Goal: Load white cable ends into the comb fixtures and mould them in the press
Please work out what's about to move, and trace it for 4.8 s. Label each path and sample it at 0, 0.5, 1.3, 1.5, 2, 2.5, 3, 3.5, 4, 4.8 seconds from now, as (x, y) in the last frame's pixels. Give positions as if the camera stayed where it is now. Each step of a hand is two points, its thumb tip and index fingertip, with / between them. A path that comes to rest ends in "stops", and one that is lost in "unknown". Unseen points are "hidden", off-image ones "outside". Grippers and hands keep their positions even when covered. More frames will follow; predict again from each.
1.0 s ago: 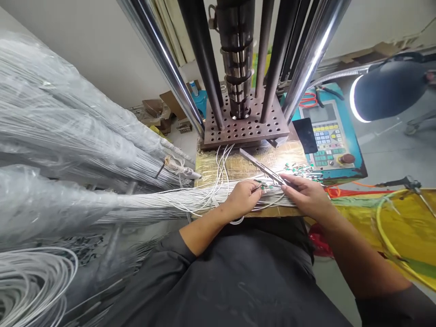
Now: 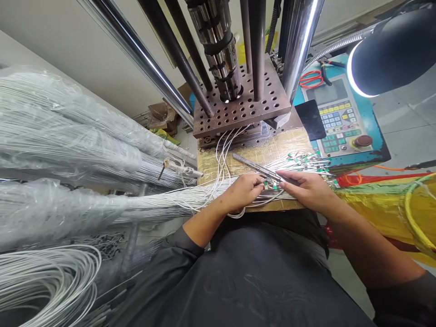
bunch of white cables: (260, 186) (261, 186) (259, 185) (259, 186) (259, 186) (260, 185) (239, 181) (236, 177) (241, 182) (245, 185)
left hand: (263, 186)/(259, 193) (266, 186)/(261, 194) (265, 185)/(266, 188) (264, 187)/(265, 190) (259, 186)/(261, 192) (259, 183)/(259, 190) (242, 164)/(245, 176) (239, 160)/(241, 169) (246, 167)/(249, 180) (255, 179)/(259, 178)

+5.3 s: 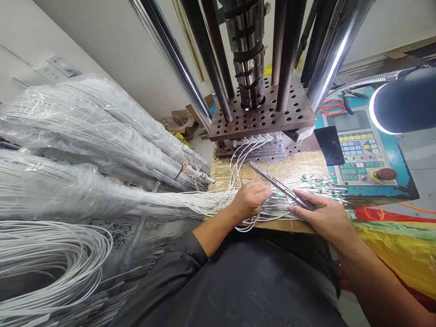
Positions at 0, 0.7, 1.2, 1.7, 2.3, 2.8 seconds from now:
left hand: (271, 197)/(275, 198) (271, 198)/(276, 197) (262, 182)/(264, 188) (265, 185)/(265, 193) (261, 184)/(262, 190) (262, 183)/(262, 188)

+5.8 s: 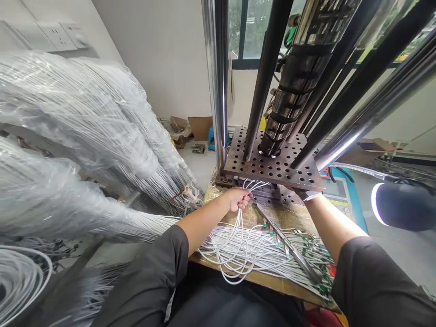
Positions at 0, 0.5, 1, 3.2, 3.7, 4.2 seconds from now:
long metal comb fixture: hidden (273, 190) (276, 208) (272, 205) stops
bunch of white cables: (262, 234) (262, 234) (262, 234) (250, 194) (247, 205) (248, 204)
bunch of white cables with moulded ends: (247, 192) (212, 191) hidden (202, 199) stops
left hand: (250, 191)/(250, 197) (219, 184)/(222, 187) unknown

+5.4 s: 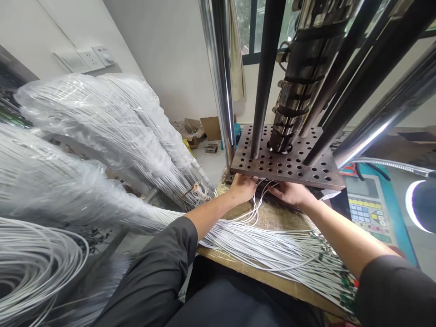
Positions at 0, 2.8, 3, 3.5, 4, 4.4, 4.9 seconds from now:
left hand: (257, 184)/(257, 184) (221, 256)/(208, 240) (219, 255)/(204, 241) (218, 256)/(203, 241) (201, 279)/(204, 270) (288, 250)/(287, 248) (291, 247)/(285, 249)
right hand: (271, 189)/(265, 179) (315, 299)/(318, 288) (316, 302)/(323, 294) unknown

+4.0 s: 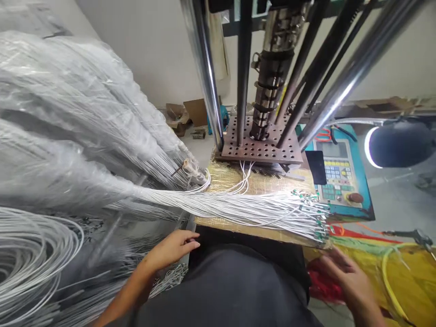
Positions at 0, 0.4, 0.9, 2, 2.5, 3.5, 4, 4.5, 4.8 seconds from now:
bunch of white cables with green tips: hidden (280, 199) (281, 197) (293, 197) (287, 186) (287, 195) (311, 209) (311, 213) (317, 214)
left hand: (202, 241)/(204, 235) (275, 207)/(275, 206) (278, 203)/(273, 206) (296, 205)/(285, 198) (290, 194)/(280, 190) (290, 192)/(284, 190) (318, 220)/(299, 221) (331, 229)/(306, 228) (336, 227)/(313, 225)

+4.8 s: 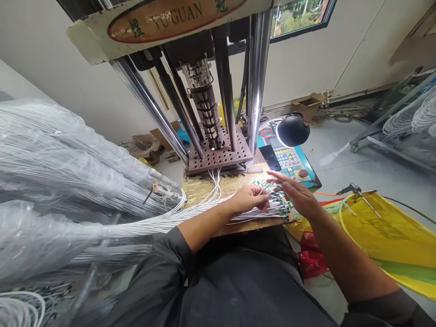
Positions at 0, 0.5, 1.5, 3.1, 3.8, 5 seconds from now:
long metal comb fixture: (245, 172) (245, 172) (245, 172) (244, 171) hidden (256, 189)
bunch of white cables with green tips: (264, 193) (264, 194) (263, 200) (255, 202) (252, 193) (259, 201)
left hand: (275, 197)/(267, 203) (272, 197)/(269, 207) (270, 203)/(267, 206) (265, 205)/(257, 209) (257, 194)/(252, 203) (260, 205)/(262, 207)
right hand: (281, 183)/(269, 173) (274, 193)/(268, 188) (271, 198)/(270, 199) (257, 174)/(251, 170) unknown

